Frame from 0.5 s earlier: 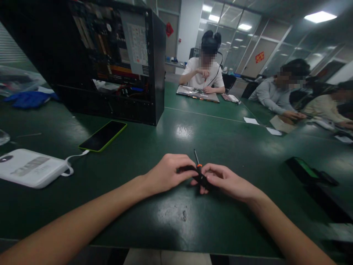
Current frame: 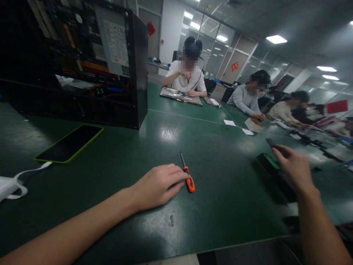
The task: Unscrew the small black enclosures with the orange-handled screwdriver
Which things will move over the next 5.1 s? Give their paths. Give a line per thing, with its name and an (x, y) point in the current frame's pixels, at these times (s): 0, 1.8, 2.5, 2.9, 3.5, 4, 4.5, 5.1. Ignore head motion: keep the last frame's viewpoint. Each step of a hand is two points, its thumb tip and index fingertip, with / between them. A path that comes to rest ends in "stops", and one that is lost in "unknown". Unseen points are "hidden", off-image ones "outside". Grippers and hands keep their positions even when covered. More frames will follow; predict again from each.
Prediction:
orange-handled screwdriver: (188, 176) (188, 176) (188, 176) (188, 176) (188, 176) (188, 176) (190, 171) (199, 164)
black enclosure lid: (275, 148) hidden (269, 163) stops
black enclosure lid: (287, 185) hidden hidden hidden hidden (219, 171) (175, 172) (175, 173)
small black enclosure with circuit board: (285, 190) (285, 190) hidden hidden hidden (218, 178) (176, 179) (175, 179)
left hand: (182, 185)/(191, 180) (182, 195)/(186, 196) (183, 194)/(187, 194) (182, 195)/(187, 196) (182, 194)/(186, 193) (183, 182)/(187, 158) (177, 181)/(181, 170) (181, 182)/(182, 170)

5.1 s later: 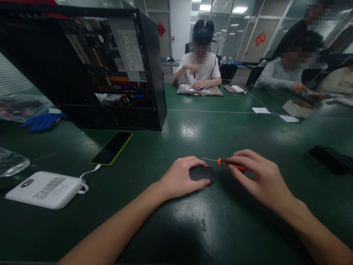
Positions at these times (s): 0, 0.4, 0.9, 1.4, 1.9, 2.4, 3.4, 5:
orange-handled screwdriver: (229, 163) (243, 169) (242, 168) (213, 148) (213, 147) (209, 149) (207, 152) (249, 170)
left hand: (210, 183)/(210, 169) (209, 183)/(210, 166) (210, 182)/(211, 169) (209, 182)/(207, 165) (201, 184)/(204, 166) (196, 181)/(199, 165) (198, 181)/(201, 166) (213, 182)/(213, 168)
right hand: (232, 169)/(226, 164) (245, 168)/(244, 166) (242, 166)/(236, 162) (211, 146)/(201, 145) (211, 148)/(200, 142) (206, 155)/(207, 155) (203, 154)/(204, 158) (250, 173)/(239, 174)

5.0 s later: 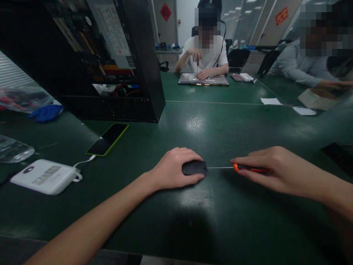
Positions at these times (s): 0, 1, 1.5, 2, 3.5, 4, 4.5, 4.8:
orange-handled screwdriver: (244, 169) (249, 170) (244, 171) (238, 171) (217, 181) (216, 175) (223, 167) (218, 170)
small black enclosure with circuit board: (195, 174) (194, 177) (194, 177) (194, 177) (194, 177) (196, 177) (197, 179) (196, 182)
left hand: (203, 178)/(205, 164) (201, 181)/(204, 167) (204, 184)/(205, 167) (204, 183)/(204, 167) (204, 185)/(200, 166) (199, 179)/(201, 163) (194, 182)/(197, 165) (193, 185)/(198, 166)

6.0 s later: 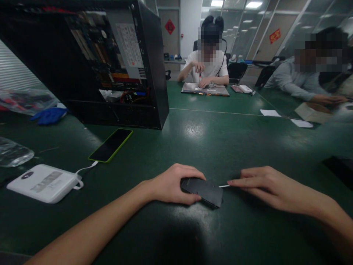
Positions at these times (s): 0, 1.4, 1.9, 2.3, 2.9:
orange-handled screwdriver: (227, 185) (224, 180) (222, 180) (226, 181) (218, 179)
black enclosure lid: (202, 189) (205, 193) (205, 190) (207, 192) (208, 195)
small black enclosure with circuit board: (204, 200) (205, 205) (204, 202) (205, 204) (209, 208)
left hand: (201, 202)/(208, 184) (199, 209)/(204, 185) (199, 207)/(205, 182) (200, 209)/(206, 182) (203, 210)/(211, 183)
right hand: (244, 188)/(224, 184) (230, 189)/(212, 181) (229, 192)/(209, 181) (230, 192)/(211, 182) (225, 187)/(211, 180)

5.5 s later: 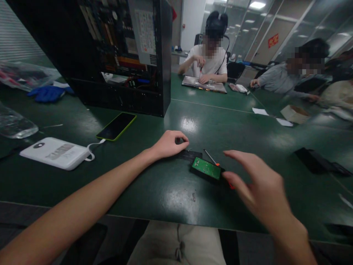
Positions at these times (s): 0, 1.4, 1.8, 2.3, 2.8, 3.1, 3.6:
black enclosure lid: (189, 155) (194, 158) (214, 181) (277, 163) (345, 187) (342, 188) (343, 191)
small black enclosure with circuit board: (207, 170) outside (350, 202) stops
left hand: (188, 143)/(189, 145) (192, 151)/(191, 152) (211, 174)/(215, 174) (208, 169)/(213, 159) (208, 169)/(214, 164) (208, 167)/(213, 164) (208, 170)/(212, 167)
right hand: (225, 184)/(221, 163) (346, 188)/outside (228, 180)/(212, 175) (289, 175)/(276, 164) outside/(351, 188) outside outside

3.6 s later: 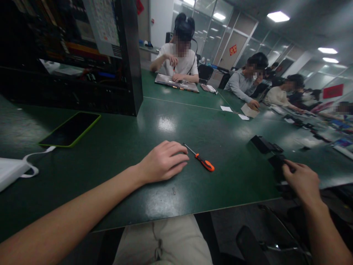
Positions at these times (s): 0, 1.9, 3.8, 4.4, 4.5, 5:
black enclosure lid: (260, 143) (260, 143) (259, 142) (188, 146) (176, 153) (177, 155)
small black enclosure with circuit board: (259, 146) (259, 146) (258, 146) (187, 153) (175, 158) (178, 161)
black enclosure lid: (279, 163) (288, 170) stops
left hand: (184, 164)/(188, 161) (185, 167)/(187, 167) (185, 167)/(185, 167) (182, 165)/(184, 134) (180, 165)/(185, 143) (181, 161)/(183, 151)
right hand: (284, 164)/(285, 161) (298, 171)/(298, 164) (258, 139)/(262, 137) (190, 157)/(193, 154) (178, 162)/(180, 159) (202, 165)/(202, 158)

